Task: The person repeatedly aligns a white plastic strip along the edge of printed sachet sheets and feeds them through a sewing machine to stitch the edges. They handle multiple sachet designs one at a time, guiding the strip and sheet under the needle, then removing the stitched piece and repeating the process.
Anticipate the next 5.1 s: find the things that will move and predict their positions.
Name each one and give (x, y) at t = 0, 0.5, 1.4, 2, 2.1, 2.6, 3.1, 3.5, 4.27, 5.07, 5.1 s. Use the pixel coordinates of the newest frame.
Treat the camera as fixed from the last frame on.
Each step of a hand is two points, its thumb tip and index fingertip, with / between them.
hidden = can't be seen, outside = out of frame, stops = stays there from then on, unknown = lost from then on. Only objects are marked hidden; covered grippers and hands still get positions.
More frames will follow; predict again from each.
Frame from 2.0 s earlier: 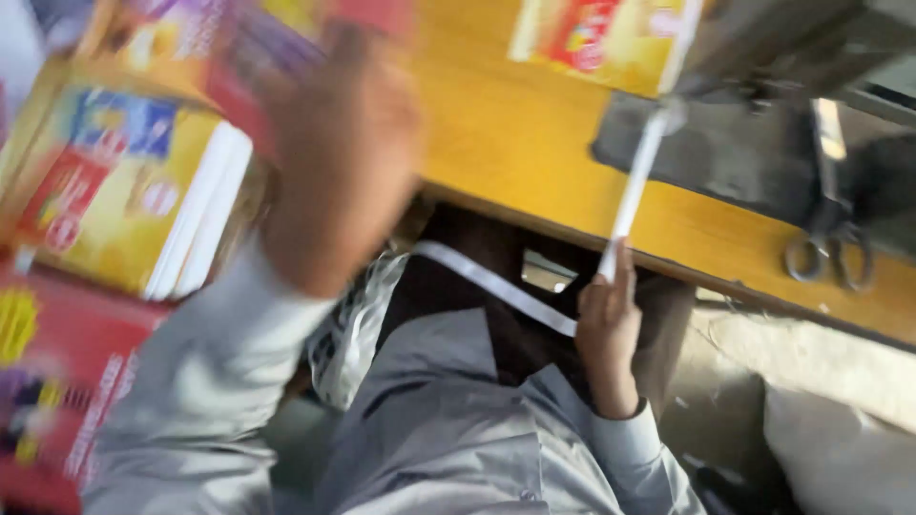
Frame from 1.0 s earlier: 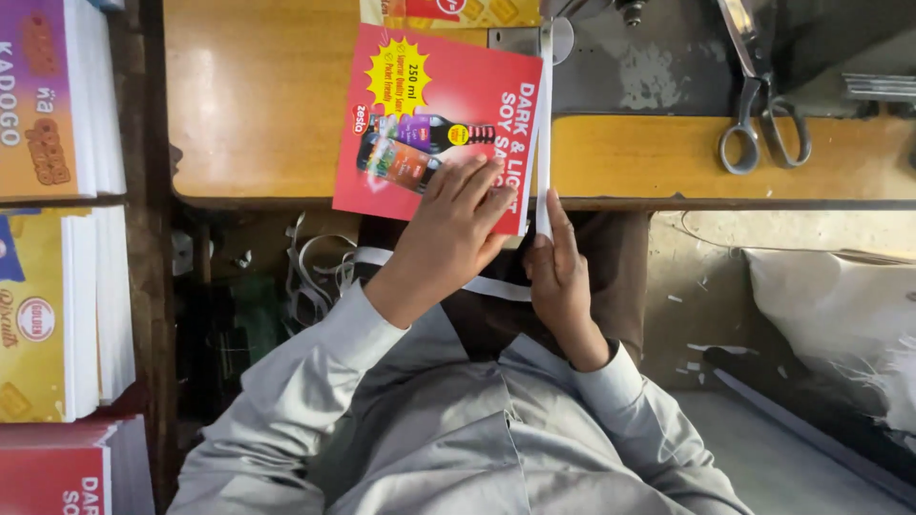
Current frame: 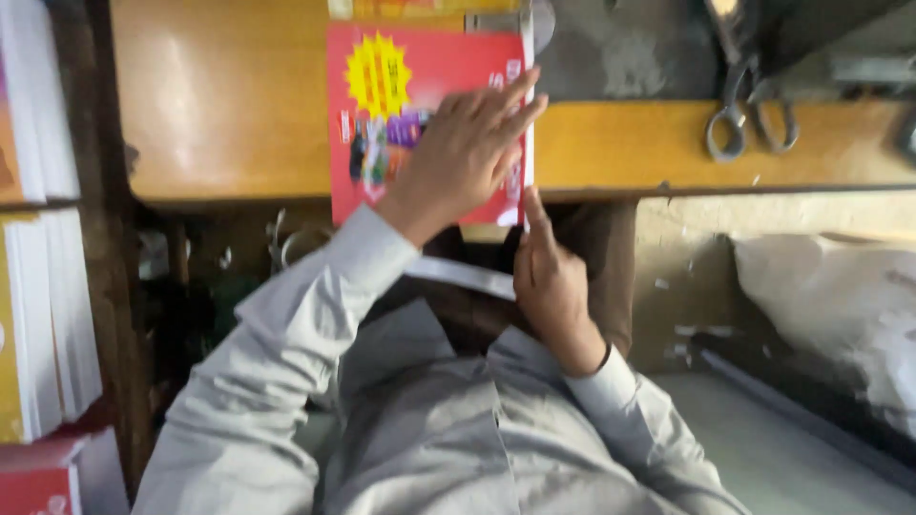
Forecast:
red soy sauce printed sheet: (429, 124) (432, 104) (430, 46) outside outside outside (405, 9) (401, 23) (414, 11) outside outside
long white plastic strip: (530, 169) (528, 171) (529, 149) (530, 103) (530, 101) (528, 75) (533, 139) (529, 122) (531, 137) (542, 147) (542, 148)
left hand: (518, 143)/(536, 100) (537, 165)/(525, 115) (519, 141)/(525, 132) (513, 75)/(521, 78) (512, 67)/(520, 67) (513, 43)/(517, 42) (513, 75)/(532, 70) (502, 71)/(517, 79) (537, 93)/(525, 83) (563, 159)/(539, 127) (562, 155)/(540, 122)
right hand: (530, 241)/(531, 190) (534, 241)/(533, 192) (538, 186)/(533, 142) (538, 126)/(529, 86) (538, 119)/(530, 79) (535, 97)/(528, 56) (538, 180)/(540, 131) (549, 205)/(537, 150) (534, 212)/(537, 162) (546, 238)/(546, 185) (547, 239)/(546, 185)

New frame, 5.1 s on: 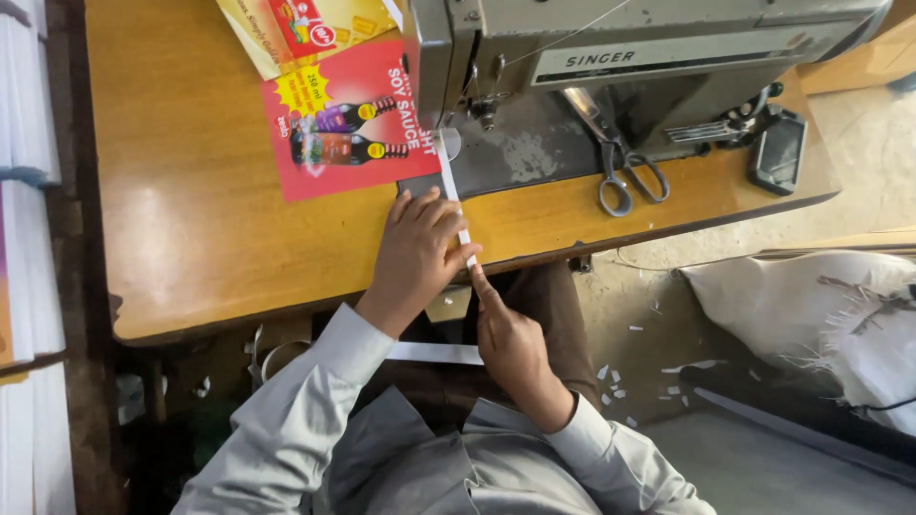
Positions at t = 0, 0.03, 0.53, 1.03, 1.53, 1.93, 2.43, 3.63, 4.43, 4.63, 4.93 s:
left hand: (484, 247)/(460, 226) (482, 243)/(460, 221) (485, 256)/(462, 226) (484, 259)/(459, 229) (481, 259)/(456, 232) (472, 251)/(453, 225) (466, 231)/(448, 203) (467, 250)/(455, 221) (460, 230)/(450, 216) (458, 218)/(448, 207) (456, 206)/(445, 192)
right hand: (486, 313)/(474, 269) (487, 313)/(475, 269) (485, 308)/(471, 266) (485, 315)/(472, 272) (478, 313)/(464, 270) (484, 307)/(470, 267) (479, 292)/(467, 253) (475, 305)/(467, 267) (476, 282)/(462, 247) (473, 271)/(459, 237) (467, 253)/(456, 224)

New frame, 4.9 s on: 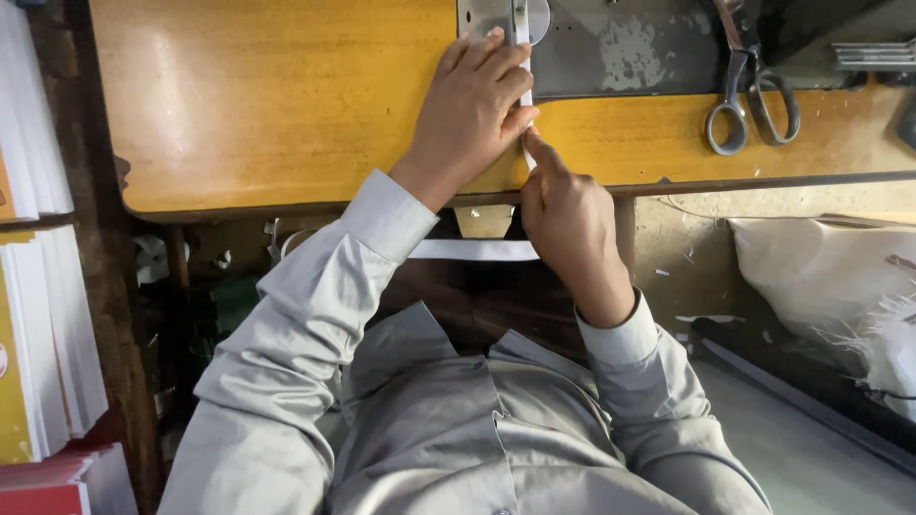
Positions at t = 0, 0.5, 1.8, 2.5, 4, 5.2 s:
long white plastic strip: (528, 150) (530, 163) (530, 165) (530, 151) (503, 140) (543, 139)
large metal scissors with dark handles: (744, 63) (744, 63) (744, 63) (744, 63) (744, 63) (717, 92)
left hand: (532, 110)/(522, 89) (534, 119)/(523, 100) (538, 178)/(529, 149) (538, 164)/(528, 132) outside outside
right hand: (538, 174)/(530, 134) (541, 237)/(537, 194) (538, 250)/(534, 202) (539, 229)/(534, 182) (722, 114)/(749, 73) (689, 134)/(711, 140)

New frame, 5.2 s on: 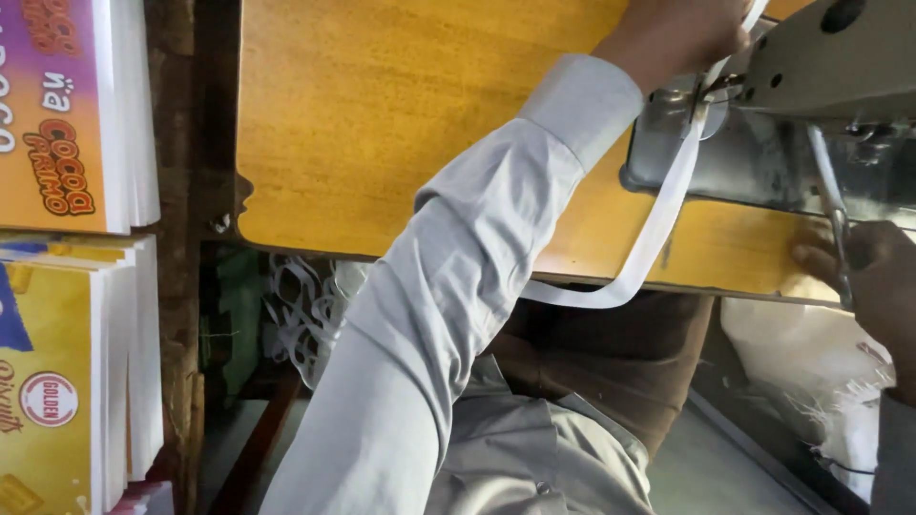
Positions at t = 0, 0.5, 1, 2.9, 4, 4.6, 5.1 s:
long white plastic strip: (658, 222) (660, 221) (661, 220) (643, 230) (584, 237) (652, 260) (652, 231)
large metal scissors with dark handles: (836, 217) (816, 178) (813, 161) (881, 208) stops
right hand: (801, 251)/(817, 261) (807, 196)/(825, 171) (791, 169)/(829, 192) (771, 357)/(755, 344) (680, 376)/(680, 344) (684, 324)/(699, 273) (661, 325)/(686, 280)

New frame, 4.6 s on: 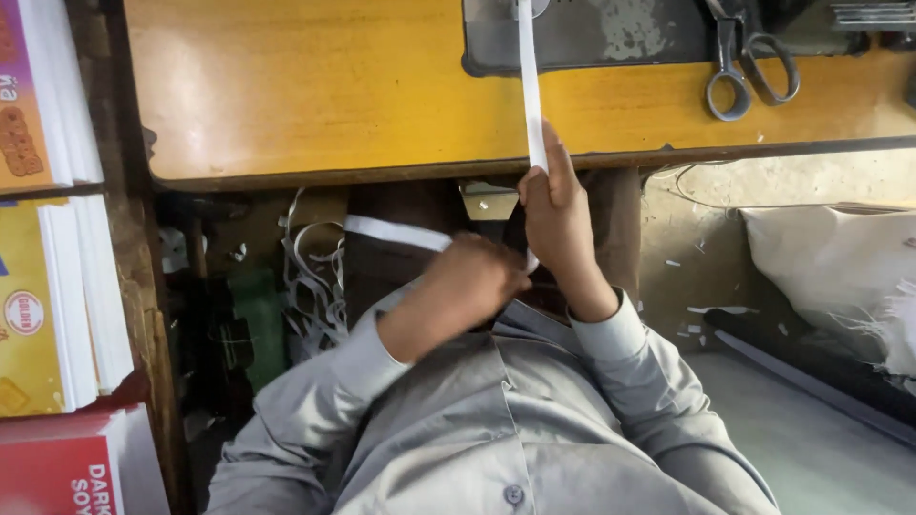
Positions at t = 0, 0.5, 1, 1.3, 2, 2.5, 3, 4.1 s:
long white plastic strip: (537, 143) (534, 119) (535, 121) (535, 130) (533, 136) (532, 116) (533, 122) (533, 128)
left hand: (524, 270)/(514, 272) (544, 101)/(543, 35) (532, 96)/(525, 66) (531, 103)/(522, 86) (541, 152)/(526, 117) (539, 122)/(525, 87) (535, 92)/(513, 70) (539, 97)/(521, 69)
right hand: (541, 171)/(545, 123) (540, 189)/(537, 134) (535, 184)/(537, 139) (535, 193)/(538, 151) (537, 215)/(535, 169) (540, 194)/(533, 150) (537, 175)/(534, 136) (536, 180)/(534, 137)

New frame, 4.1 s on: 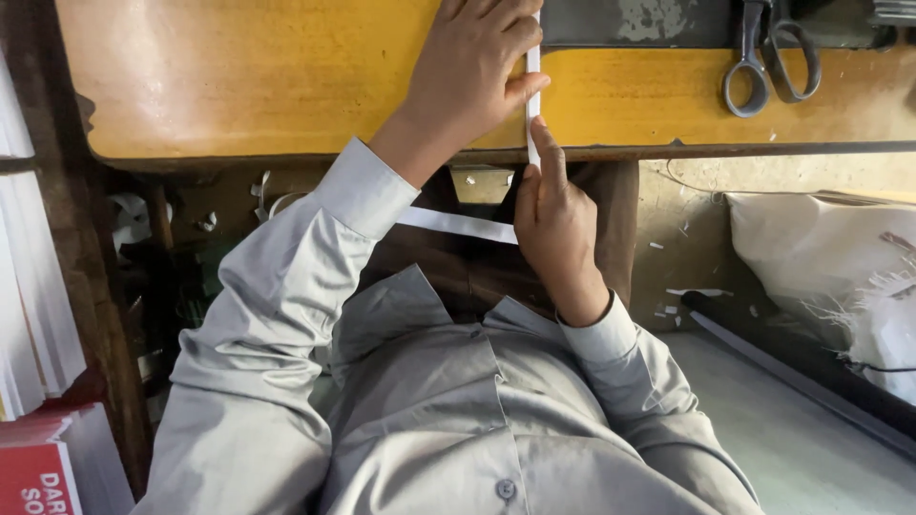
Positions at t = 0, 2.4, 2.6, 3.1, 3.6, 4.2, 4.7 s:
long white plastic strip: (534, 109) (537, 83) (539, 101) (547, 120) (542, 127) (543, 127) (537, 132)
red and white tomato paste sachet sheet: hidden hidden outside (431, 78) (428, 91) (433, 64) (427, 55)
left hand: (545, 77)/(527, 44) outside (445, 57)/(449, 30) (524, 190)/(516, 177) (533, 165)/(529, 125) (526, 119)/(560, 64) (540, 117)/(537, 63)
right hand: (537, 173)/(538, 125) (544, 168)/(545, 130) (541, 172)/(545, 133) (546, 191)/(553, 139) (541, 201)/(551, 149) (544, 214)/(549, 162) (542, 207)/(541, 153)

